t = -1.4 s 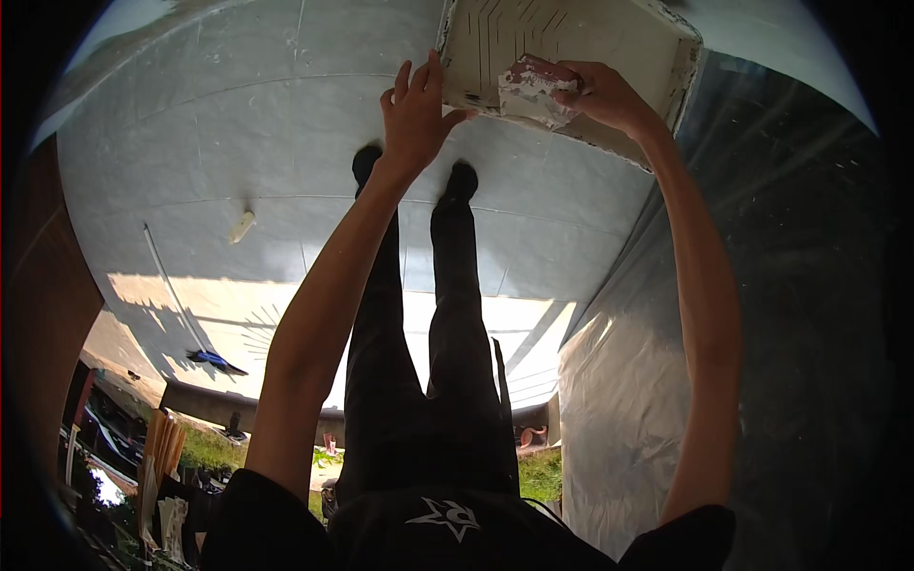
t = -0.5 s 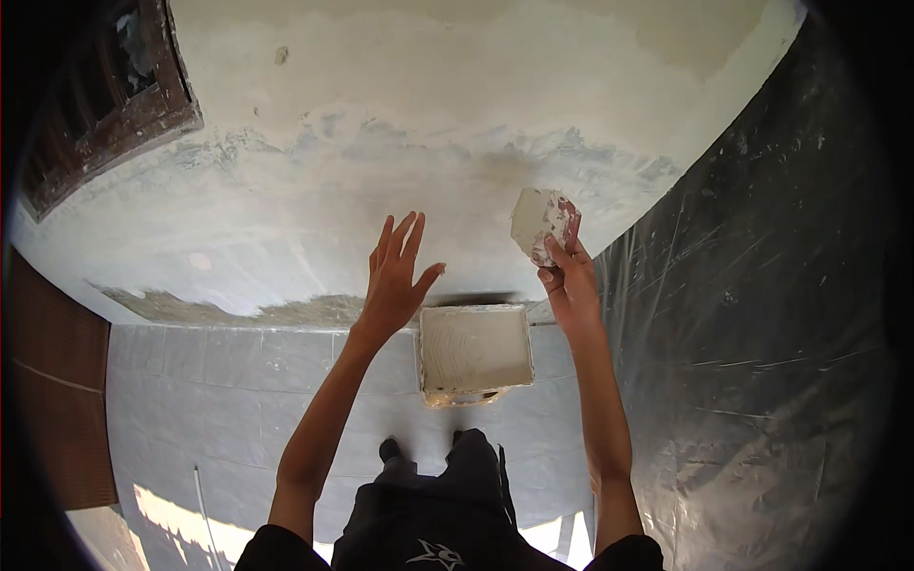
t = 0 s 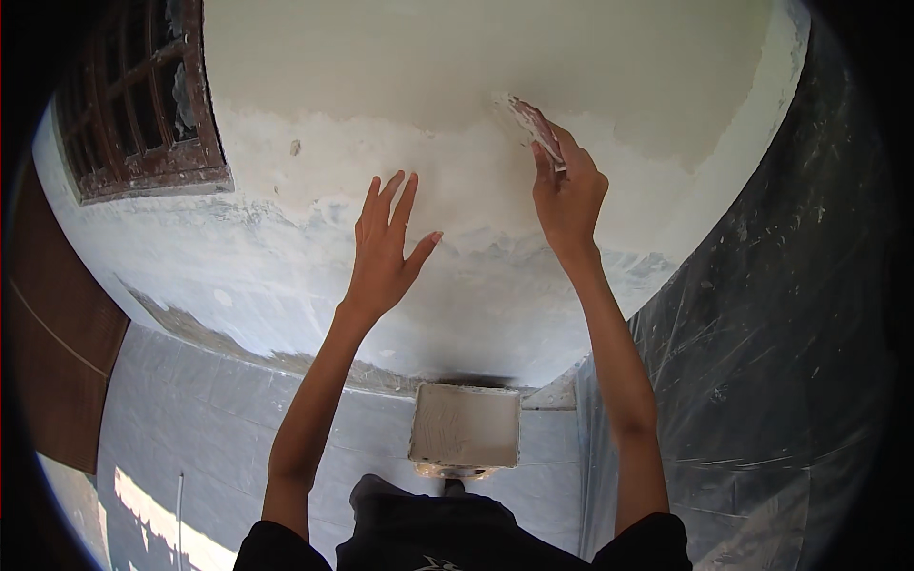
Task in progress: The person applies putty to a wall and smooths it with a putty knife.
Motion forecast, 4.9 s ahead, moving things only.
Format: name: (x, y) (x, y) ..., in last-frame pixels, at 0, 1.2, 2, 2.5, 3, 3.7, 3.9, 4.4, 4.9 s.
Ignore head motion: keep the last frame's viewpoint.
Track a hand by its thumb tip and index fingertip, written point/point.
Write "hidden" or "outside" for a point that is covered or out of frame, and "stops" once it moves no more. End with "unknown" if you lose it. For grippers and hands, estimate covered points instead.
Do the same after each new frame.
red putty knife caked with putty: (530, 130) (497, 181) (519, 162) (496, 120) (480, 176) (484, 169) (487, 157) (500, 130) (514, 102)
right hand: (539, 154)/(538, 127) (521, 196)/(495, 175) (543, 184)/(521, 156) (524, 136)/(497, 114) (508, 189)/(483, 164) (509, 182)/(488, 157) (511, 175)/(493, 145) (505, 155)/(512, 132) (523, 120)/(542, 111)

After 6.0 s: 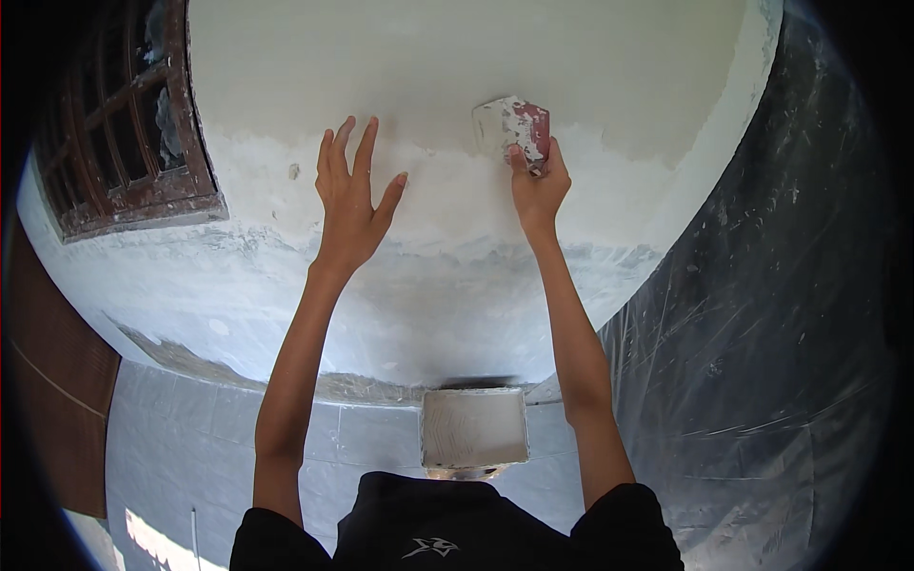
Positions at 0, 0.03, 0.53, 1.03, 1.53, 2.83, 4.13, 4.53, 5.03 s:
red putty knife caked with putty: (513, 131) (532, 129) (573, 128) (569, 114) (534, 125) (515, 435) (476, 443) (458, 464) (465, 453)
right hand: (530, 144)/(539, 141) (539, 143)/(548, 141) (563, 137)/(573, 137) (560, 129)/(568, 126) (529, 141)/(538, 131) (515, 439)/(518, 434) (480, 448)/(480, 439) (472, 462)/(464, 459) (471, 452)/(466, 445)

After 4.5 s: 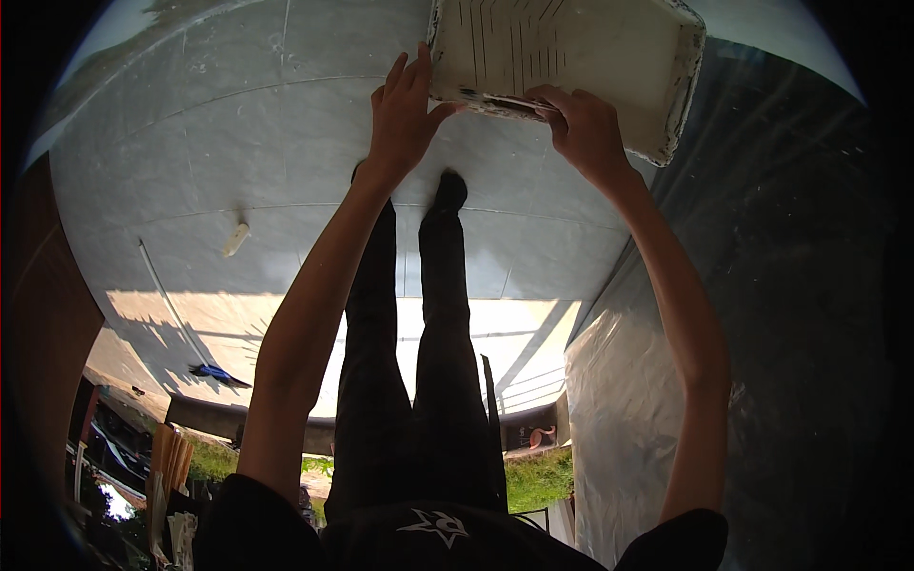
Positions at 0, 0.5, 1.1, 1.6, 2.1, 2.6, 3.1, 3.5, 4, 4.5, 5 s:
red putty knife caked with putty: (511, 103) (532, 82) (790, 55) hidden hidden hidden hidden hidden hidden hidden hidden
right hand: (544, 109)/(530, 96) (548, 86)/(537, 65) (805, 96)/(773, 43) unknown

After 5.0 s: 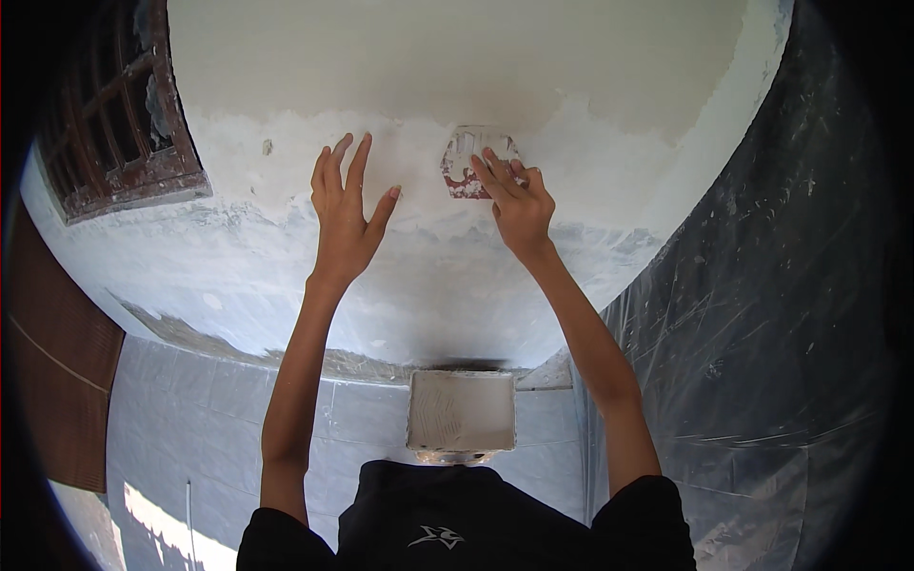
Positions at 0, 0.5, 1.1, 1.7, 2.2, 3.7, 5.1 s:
red putty knife caked with putty: (480, 163) (510, 145) (511, 167) (507, 115) (532, 133) (553, 90) (520, 92)
right hand: (497, 177)/(476, 160) (529, 165)/(509, 139) (534, 184)/(516, 156) (531, 135)/(514, 107) (553, 164)/(536, 132) (558, 107)/(576, 86) (528, 109)/(545, 85)

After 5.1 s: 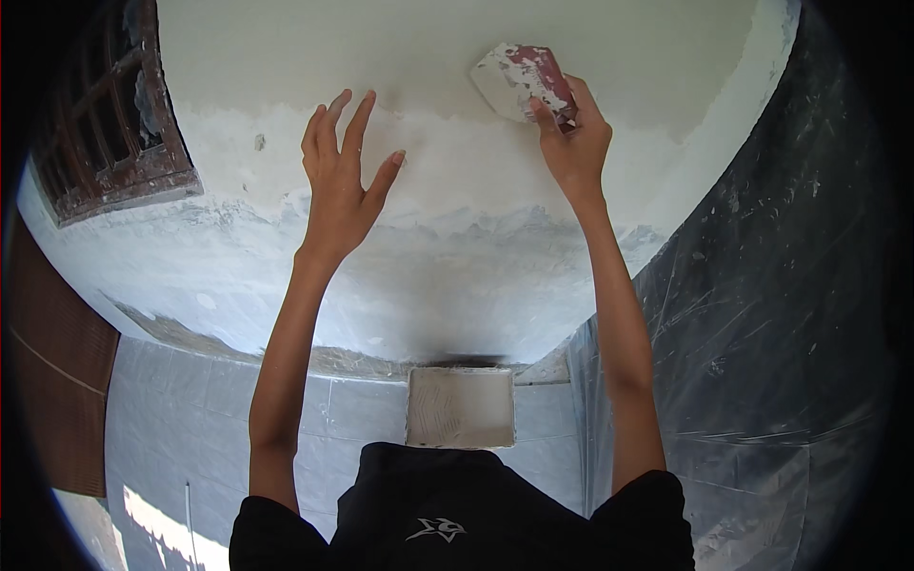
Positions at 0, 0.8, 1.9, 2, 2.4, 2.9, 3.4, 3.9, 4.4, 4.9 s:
red putty knife caked with putty: (524, 84) (571, 61) (556, 59) (616, 54) (641, 58) (627, 60) (548, 99) (666, 190) (490, 418) (479, 430)
left hand: (397, 154)/(374, 96) (449, 153)/(436, 89) (409, 174)/(388, 111) (409, 174)/(387, 110) (410, 171)/(387, 106) (387, 178)/(361, 112) (392, 203)/(371, 142) (424, 283)/(404, 224) (422, 425)/(413, 396) (428, 454)/(405, 421)
right hand: (533, 102)/(551, 78) (578, 79)/(599, 62) (564, 79)/(584, 61) (620, 72)/(639, 62) (640, 73)/(662, 68) (631, 76)/(651, 73) (553, 115)/(572, 97) (651, 200)/(670, 199) (487, 424)/(497, 419) (477, 437)/(487, 428)

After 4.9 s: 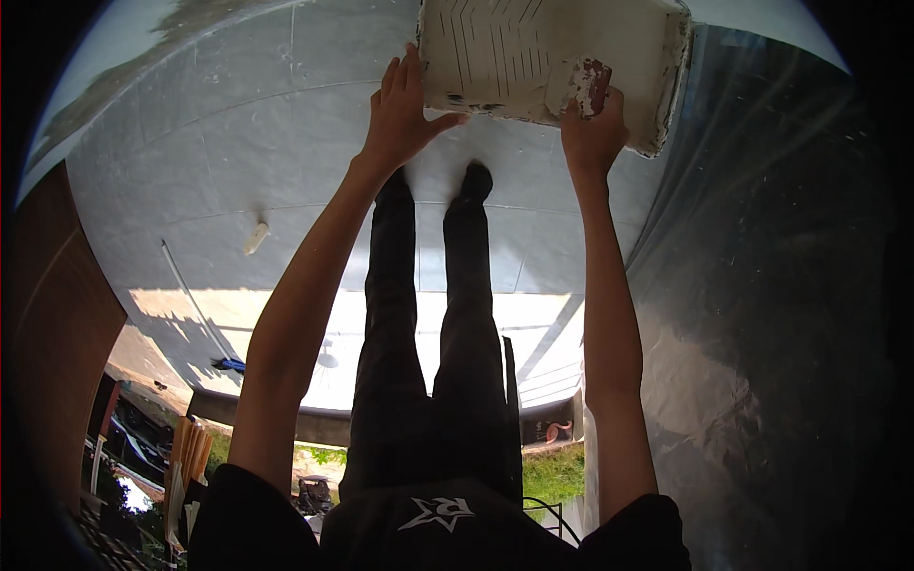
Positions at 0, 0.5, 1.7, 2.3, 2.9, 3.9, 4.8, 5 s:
red putty knife caked with putty: (577, 89) (546, 85) (529, 83) hidden hidden hidden hidden hidden
right hand: (570, 103)/(594, 91) (551, 110)/(557, 85) (548, 81)/(538, 50) unknown

